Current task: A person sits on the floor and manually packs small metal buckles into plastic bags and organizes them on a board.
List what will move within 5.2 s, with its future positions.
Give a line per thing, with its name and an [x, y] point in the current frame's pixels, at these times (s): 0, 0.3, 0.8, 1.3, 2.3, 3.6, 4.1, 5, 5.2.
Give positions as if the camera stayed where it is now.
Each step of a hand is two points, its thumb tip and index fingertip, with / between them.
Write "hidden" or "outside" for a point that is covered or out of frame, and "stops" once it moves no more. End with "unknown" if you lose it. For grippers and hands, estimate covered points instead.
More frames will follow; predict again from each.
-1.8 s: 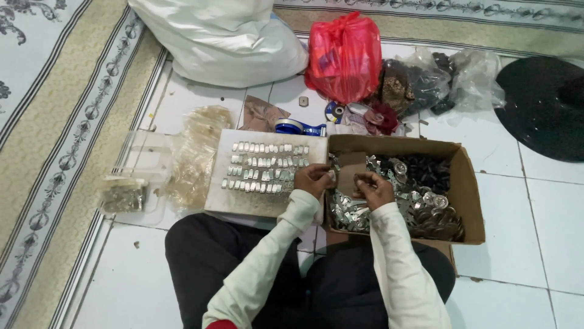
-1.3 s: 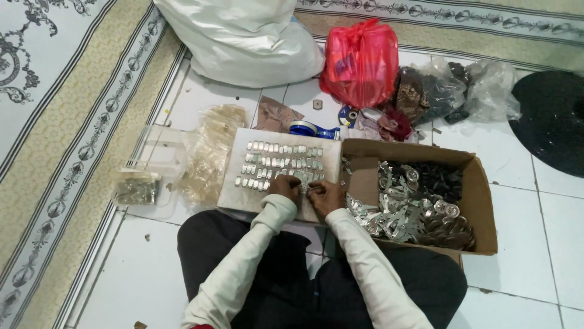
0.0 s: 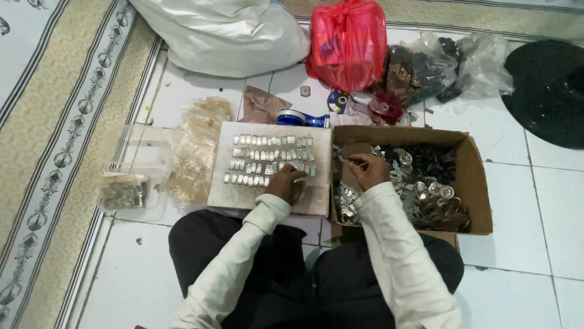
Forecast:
left hand: [303, 184]/[307, 176] [344, 176]/[350, 169] [345, 168]/[352, 160] [341, 157]/[348, 148] [342, 158]/[348, 149] [350, 180]/[355, 172] [360, 159]/[363, 159] [364, 165]/[364, 163] [342, 164]/[343, 163]
right hand: [350, 166]/[349, 159] [343, 194]/[343, 190] [341, 202]/[344, 195] [351, 177]/[353, 165] [348, 198]/[341, 190] [363, 195]/[363, 200] [367, 172]/[371, 171] [367, 167]/[369, 167] [362, 168]/[362, 168]

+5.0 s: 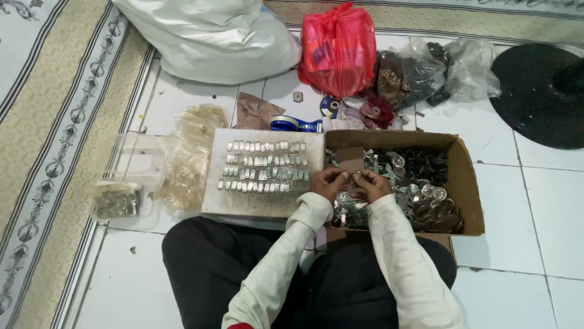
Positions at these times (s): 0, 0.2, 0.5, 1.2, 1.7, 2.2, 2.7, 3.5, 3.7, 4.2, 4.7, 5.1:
small clear plastic bag: hidden hidden hidden hidden hidden hidden hidden hidden hidden [181, 168] [200, 194] [247, 225]
small silver metal buckle: [351, 175] [351, 176] [306, 182] [297, 185] [297, 189] [297, 189] hidden hidden hidden hidden hidden hidden
left hand: [349, 174]/[349, 172] [328, 173]/[328, 171] [297, 182]/[297, 180] [289, 188]/[290, 183] [290, 187]/[292, 183] [292, 197]/[296, 191] [296, 197]/[298, 192] [273, 215]/[264, 219] [196, 186]/[191, 183] [181, 181]/[185, 175] [179, 193]/[185, 175] [218, 219]/[231, 204]
right hand: [353, 175]/[355, 175] [348, 176]/[348, 176] [309, 183]/[310, 182] [298, 187]/[302, 187] [308, 185]/[308, 180] [312, 185]/[306, 179] [305, 187]/[306, 179] [327, 173]/[334, 188] [320, 173]/[325, 181] [321, 172]/[322, 178] [292, 190]/[294, 172] [284, 203]/[282, 201]

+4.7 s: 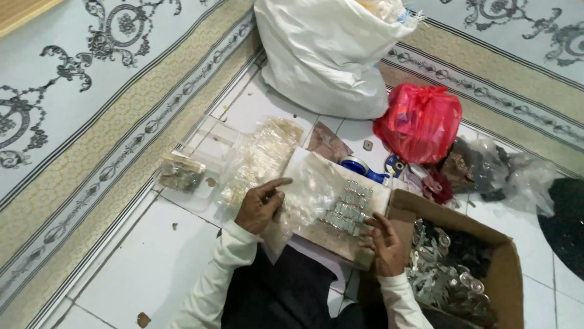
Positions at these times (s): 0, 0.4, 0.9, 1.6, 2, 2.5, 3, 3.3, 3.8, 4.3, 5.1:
small clear plastic bag: [299, 203] [324, 247] [337, 257] [365, 283] [361, 289] [365, 294] [367, 290] [360, 280] [356, 283] [353, 275] [345, 276]
left hand: [282, 194]/[292, 180] [302, 231]/[318, 222] [320, 244]/[329, 229] [355, 267]/[364, 241] [363, 274]/[365, 269] [359, 266]/[362, 267] [369, 277]/[365, 270] [349, 259]/[352, 252] [351, 265]/[349, 263] [341, 263]/[342, 258] [333, 270]/[334, 265]
right hand: [375, 231]/[374, 214] [362, 240]/[360, 237] [380, 248]/[377, 248] [369, 270]/[359, 272] [368, 271]/[362, 270] [366, 269]/[367, 263] [364, 265]/[365, 256] [359, 283]/[362, 270] [369, 278]/[365, 283] [374, 277]/[365, 280] [373, 199]/[374, 203]

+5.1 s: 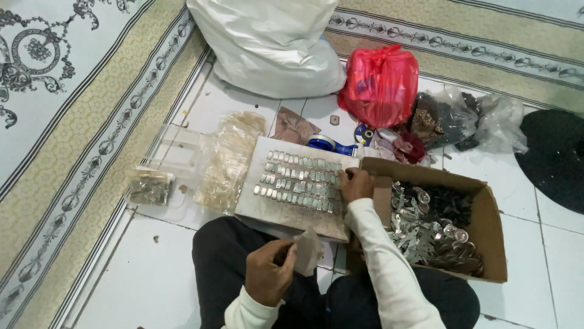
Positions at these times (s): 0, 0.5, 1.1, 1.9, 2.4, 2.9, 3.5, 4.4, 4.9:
small clear plastic bag: [308, 251] [282, 247] [277, 237] [283, 224] [308, 220] [299, 235] [288, 240] [268, 237] [269, 233]
small stack of silver buckles: [341, 171] [335, 164] [333, 166] [343, 156] [312, 204] hidden hidden hidden hidden
left hand: [295, 247]/[295, 243] [269, 243]/[269, 239] [265, 227]/[266, 222] [274, 212]/[275, 209] [300, 208]/[303, 207] [287, 212]/[288, 206] [276, 232]/[272, 223] [254, 232]/[254, 228] [253, 226]/[253, 221]
right hand: [339, 172]/[341, 175] [335, 166]/[340, 161] [335, 171]/[337, 166] [339, 162]/[344, 155] [315, 211]/[317, 200] [295, 258]/[297, 227] [326, 164]/[331, 164] [327, 167]/[332, 170] [331, 168]/[331, 171]

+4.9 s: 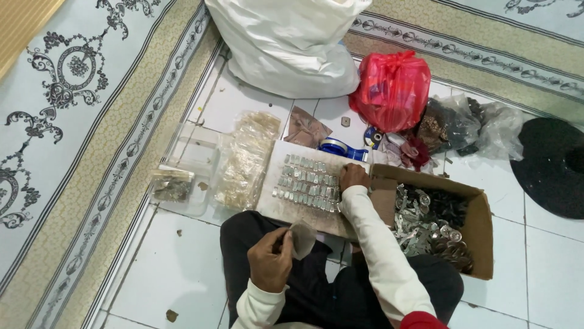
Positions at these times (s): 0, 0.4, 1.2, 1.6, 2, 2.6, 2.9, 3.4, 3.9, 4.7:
small clear plastic bag: [303, 240] [310, 231] [319, 233] [306, 236] [301, 234] [304, 234] [314, 225] [323, 229] [313, 229] [298, 224]
small stack of silver buckles: hidden hidden [324, 169] [319, 166] [325, 165] [331, 159] [343, 169] [325, 219] hidden hidden
left hand: [289, 234]/[289, 229] [298, 222]/[300, 221] [305, 224]/[308, 223] [292, 229]/[293, 225] [289, 228]/[289, 224] [292, 228]/[293, 225] [301, 217]/[303, 215] [314, 219]/[316, 217] [298, 221]/[300, 219] [284, 223]/[287, 220]
right hand: [345, 169]/[345, 171] [350, 165]/[349, 164] [346, 180]/[347, 174] [314, 168]/[324, 169] [325, 167]/[329, 166] [333, 163]/[337, 161] [343, 173]/[341, 178] [328, 222]/[325, 223] [332, 183]/[333, 179] [312, 164]/[316, 163]

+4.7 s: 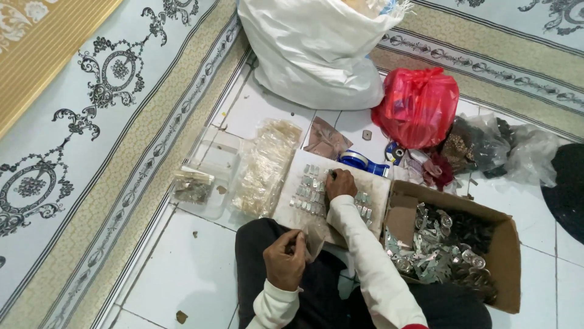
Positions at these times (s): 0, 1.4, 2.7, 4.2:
small clear plastic bag: [315, 237] [320, 244] [300, 238] [317, 216]
small stack of silver buckles: [331, 174] [320, 237] hidden hidden
left hand: [301, 234]/[304, 231] [308, 233]/[311, 231] [287, 234]/[288, 230] [302, 207]/[304, 203]
right hand: [330, 175]/[334, 174] [325, 238]/[322, 235] [321, 177]/[321, 167] [378, 198]/[381, 195]

